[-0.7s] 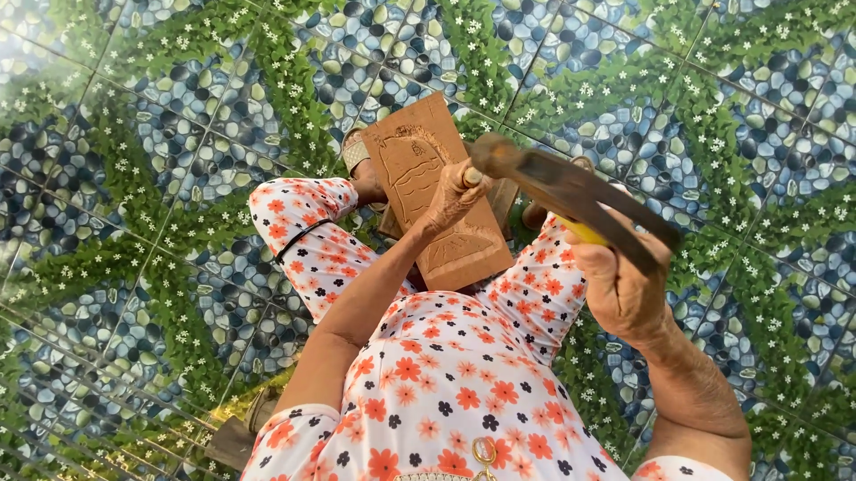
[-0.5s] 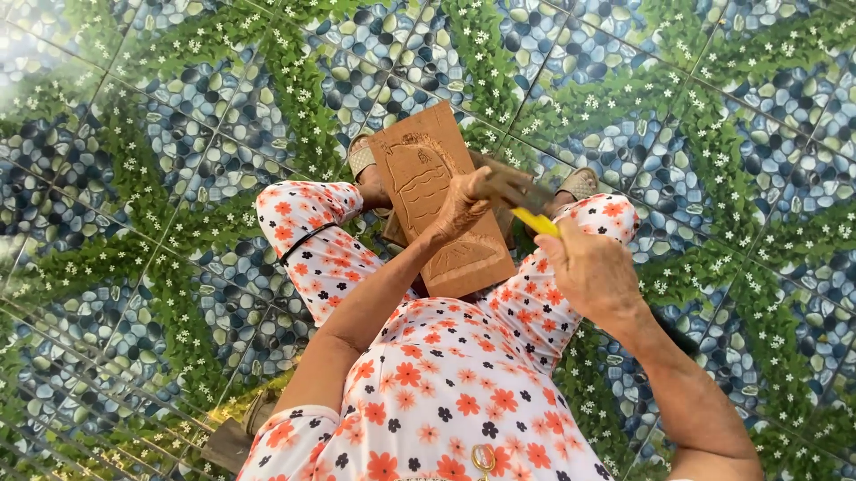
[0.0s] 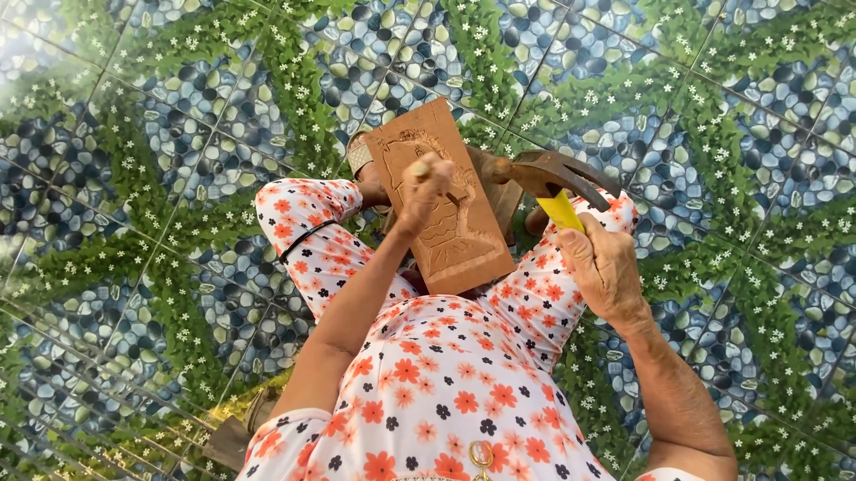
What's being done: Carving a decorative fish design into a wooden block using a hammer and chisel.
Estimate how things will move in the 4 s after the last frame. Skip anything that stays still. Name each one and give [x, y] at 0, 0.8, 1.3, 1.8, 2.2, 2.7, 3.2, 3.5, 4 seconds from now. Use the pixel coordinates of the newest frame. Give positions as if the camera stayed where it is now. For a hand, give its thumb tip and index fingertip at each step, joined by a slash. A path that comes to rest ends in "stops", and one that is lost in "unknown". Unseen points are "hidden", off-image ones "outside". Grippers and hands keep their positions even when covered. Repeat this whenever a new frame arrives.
claw hammer with yellow and black handle: [564, 216] [567, 224] [604, 230] [585, 209] [569, 216] [577, 249] stops
wood-handled chisel: [433, 182] [456, 190] [465, 187] [439, 188] [420, 211] [435, 218] [428, 238] stops
left hand: [451, 164]/[446, 176] [488, 185]/[475, 198] [498, 179]/[482, 192] [464, 174]/[454, 192] [392, 194]/[400, 213] [447, 222]/[451, 200] [453, 246]/[454, 205] [458, 258]/[461, 207] [454, 259]/[457, 206]
right hand: [568, 229]/[564, 250] [570, 239]/[568, 255] [597, 241]/[576, 239] [585, 225]/[575, 246] [570, 229]/[555, 255] [571, 252]/[561, 272] [567, 258]/[567, 278] [562, 256]/[563, 278] [561, 256]/[560, 282]

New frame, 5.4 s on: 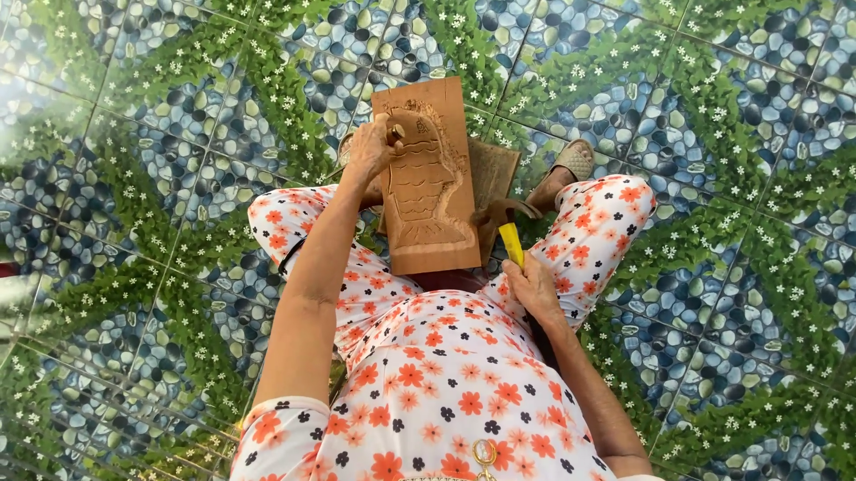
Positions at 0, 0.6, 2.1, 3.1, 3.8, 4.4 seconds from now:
claw hammer with yellow and black handle: [515, 251] [549, 233] [508, 221] [503, 214] [523, 196] [512, 198]
wood-handled chisel: [377, 136] [379, 160] [430, 181] [422, 178] [431, 172] [414, 166]
left hand: [398, 144]/[388, 129] [381, 132]/[375, 143] [462, 187]/[444, 184] [453, 183]/[438, 183] [456, 180]/[446, 178] [434, 168]/[424, 166]
right hand: [507, 259]/[511, 277] [546, 241]/[533, 254] [495, 229]/[506, 223] [489, 225]/[501, 221] [509, 209]/[520, 217] [500, 211]/[517, 212]

